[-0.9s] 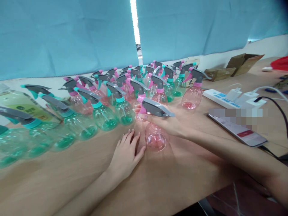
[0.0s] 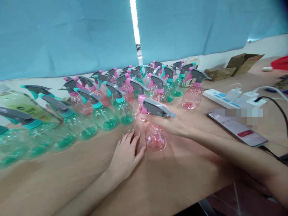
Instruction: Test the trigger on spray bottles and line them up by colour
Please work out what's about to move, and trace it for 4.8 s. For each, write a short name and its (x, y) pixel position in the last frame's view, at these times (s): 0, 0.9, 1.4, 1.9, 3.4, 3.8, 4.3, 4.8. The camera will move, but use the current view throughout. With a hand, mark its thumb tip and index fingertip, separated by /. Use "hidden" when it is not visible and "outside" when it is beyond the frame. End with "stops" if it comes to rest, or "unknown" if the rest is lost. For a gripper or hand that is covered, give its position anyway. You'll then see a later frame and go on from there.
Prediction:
right hand: (137, 116)/(140, 115) (139, 118)/(133, 109) (141, 118)/(134, 111) (140, 116)/(143, 114) (139, 117)/(134, 110) (141, 117)/(137, 113) (134, 112)/(150, 116) (140, 116)/(140, 114)

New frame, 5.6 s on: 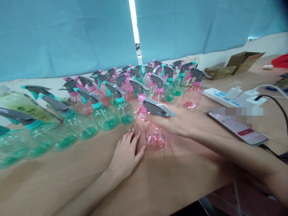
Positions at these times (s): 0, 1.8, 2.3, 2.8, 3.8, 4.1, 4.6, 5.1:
pink spray bottle with grey trigger head: (157, 131) (147, 144) (185, 107) (182, 93) (174, 93) stops
pink spray bottle with grey trigger head: (194, 92) (194, 92) (194, 92) (194, 92) (194, 92) (253, 69) (204, 120) (159, 158)
left hand: (143, 146)/(140, 135) (142, 145)/(139, 135) (141, 144)/(138, 133) (163, 137)/(161, 128) (181, 124)/(179, 117) (181, 123)/(179, 117) (181, 140)/(168, 117) (161, 164)/(149, 132)
right hand: (141, 117)/(150, 115) (148, 138)/(148, 125) (177, 109)/(185, 106) (171, 95)/(176, 88) (189, 92)/(193, 81) (195, 92)/(197, 85) (186, 132)/(181, 114) (140, 153)/(132, 126)

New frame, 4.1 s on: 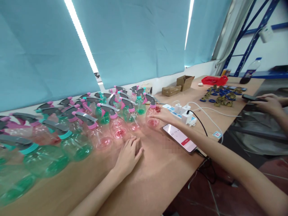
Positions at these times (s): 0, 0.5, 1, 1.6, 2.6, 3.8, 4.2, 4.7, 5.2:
pink spray bottle with grey trigger head: (153, 113) (131, 153) (96, 198) (71, 196) (83, 184) (84, 185) (88, 183) (85, 185) (86, 185)
left hand: (141, 148)/(140, 141) (134, 171)/(122, 147) (110, 211)/(98, 173) (97, 208)/(95, 179) (95, 195)/(98, 179) (93, 193)/(96, 177) stops
right hand: (149, 116)/(151, 109) (128, 167)/(128, 146) outside/(60, 181) (51, 189)/(56, 180) (61, 176)/(67, 172) (67, 177)/(62, 166) (69, 174)/(64, 166) (68, 175)/(65, 168) (71, 176)/(62, 169)

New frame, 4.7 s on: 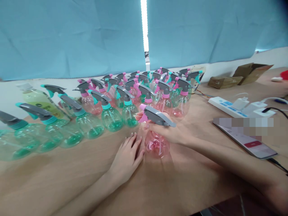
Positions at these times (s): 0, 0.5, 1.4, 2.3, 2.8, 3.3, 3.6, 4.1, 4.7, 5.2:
right hand: (143, 126)/(140, 120) (144, 127)/(138, 120) (143, 126)/(144, 121) (145, 125)/(140, 119) (144, 124)/(140, 120) (144, 125)/(141, 119) (144, 125)/(140, 118) (145, 125)/(141, 120) (143, 122)/(152, 125) (143, 124)/(149, 125)

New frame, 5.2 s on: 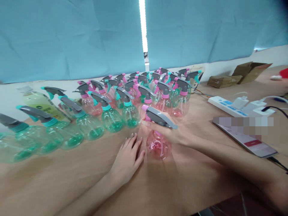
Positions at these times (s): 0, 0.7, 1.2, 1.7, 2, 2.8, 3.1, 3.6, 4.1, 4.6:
right hand: (143, 125)/(149, 125) (144, 125)/(142, 122) (144, 125)/(142, 121) (144, 125)/(140, 120) (144, 125)/(141, 121) (145, 123)/(154, 125) (143, 124)/(150, 125) (144, 125)/(139, 121) stops

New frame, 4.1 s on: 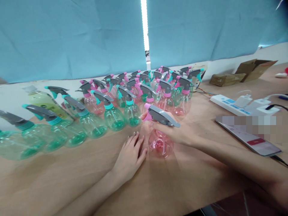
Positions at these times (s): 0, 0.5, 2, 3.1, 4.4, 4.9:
pink spray bottle with grey trigger head: (161, 137) (161, 137) (160, 137) (159, 146) (217, 97) (208, 90)
left hand: (145, 148)/(144, 138) (145, 148)/(144, 138) (145, 148)/(144, 138) (144, 148)/(144, 139) (178, 133)/(178, 127) (192, 127)/(194, 121)
right hand: (147, 123)/(144, 119) (146, 123)/(144, 120) (146, 121)/(148, 122) (149, 139)/(150, 129) (202, 98)/(205, 94) (195, 92)/(198, 88)

